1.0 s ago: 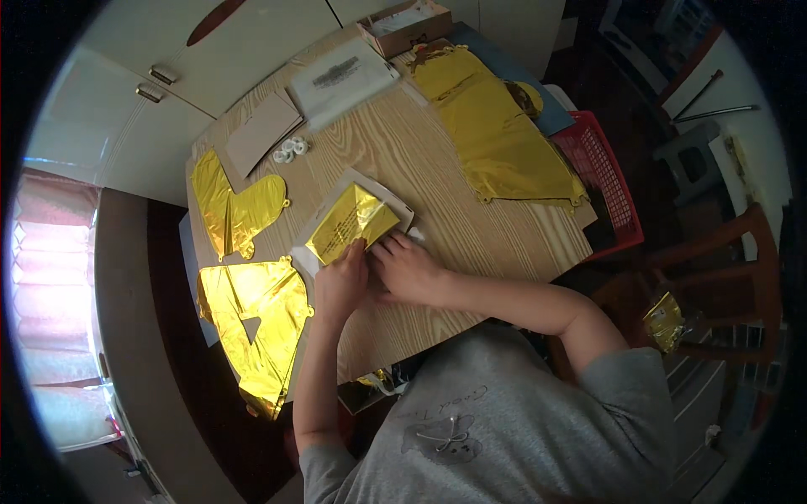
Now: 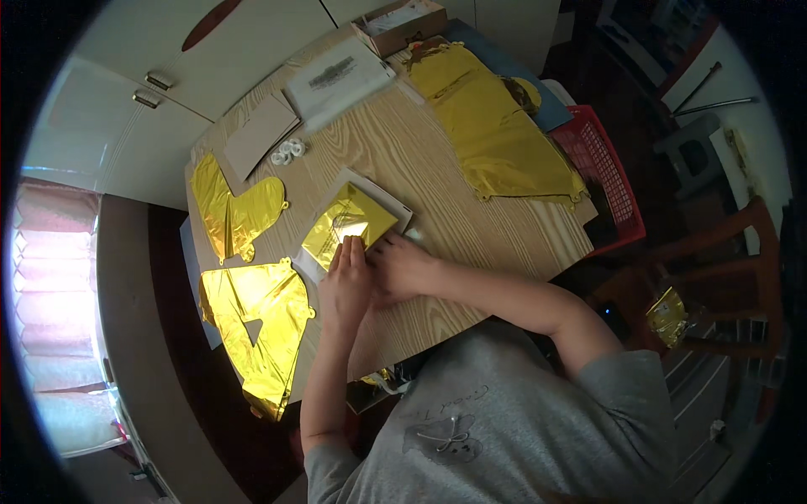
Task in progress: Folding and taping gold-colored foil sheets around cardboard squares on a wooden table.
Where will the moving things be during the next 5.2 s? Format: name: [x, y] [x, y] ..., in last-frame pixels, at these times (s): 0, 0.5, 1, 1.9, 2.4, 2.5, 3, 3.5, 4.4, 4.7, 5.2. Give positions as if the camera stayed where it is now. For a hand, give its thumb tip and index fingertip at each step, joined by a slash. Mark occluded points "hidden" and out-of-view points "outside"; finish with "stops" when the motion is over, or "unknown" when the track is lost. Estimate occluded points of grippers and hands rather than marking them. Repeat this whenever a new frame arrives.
left hand: [359, 263]/[354, 239] [357, 260]/[354, 237] [361, 259]/[358, 238] [359, 258]/[358, 239] [360, 258]/[359, 240] [361, 259]/[360, 239] [371, 260]/[361, 244] [379, 235]/[348, 208] [396, 246]/[352, 211] [396, 245]/[354, 210] [403, 257]/[386, 237]
right hand: [375, 307]/[364, 260] [369, 305]/[367, 259] [384, 277]/[384, 266] [390, 288]/[391, 278] [371, 282]/[377, 262] [370, 283]/[378, 263] [411, 297]/[401, 277] [384, 234]/[371, 205] [419, 100]/[422, 92] [422, 102]/[425, 98] [425, 109]/[432, 103]

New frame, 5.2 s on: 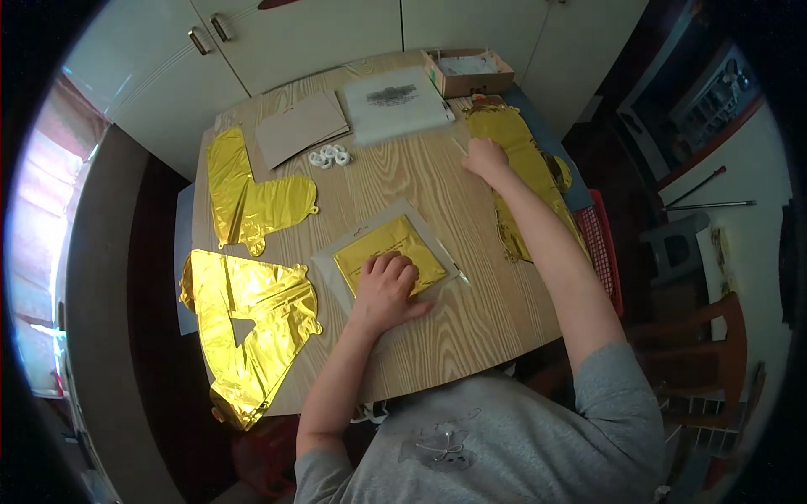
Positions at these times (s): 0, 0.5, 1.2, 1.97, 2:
thin translucent straw: [460, 147] [462, 287] [441, 288] hidden hidden
right hand: [468, 160]/[474, 155] [477, 303]/[471, 298] [454, 298]/[452, 285] [454, 285]/[448, 269] [454, 286]/[448, 270]

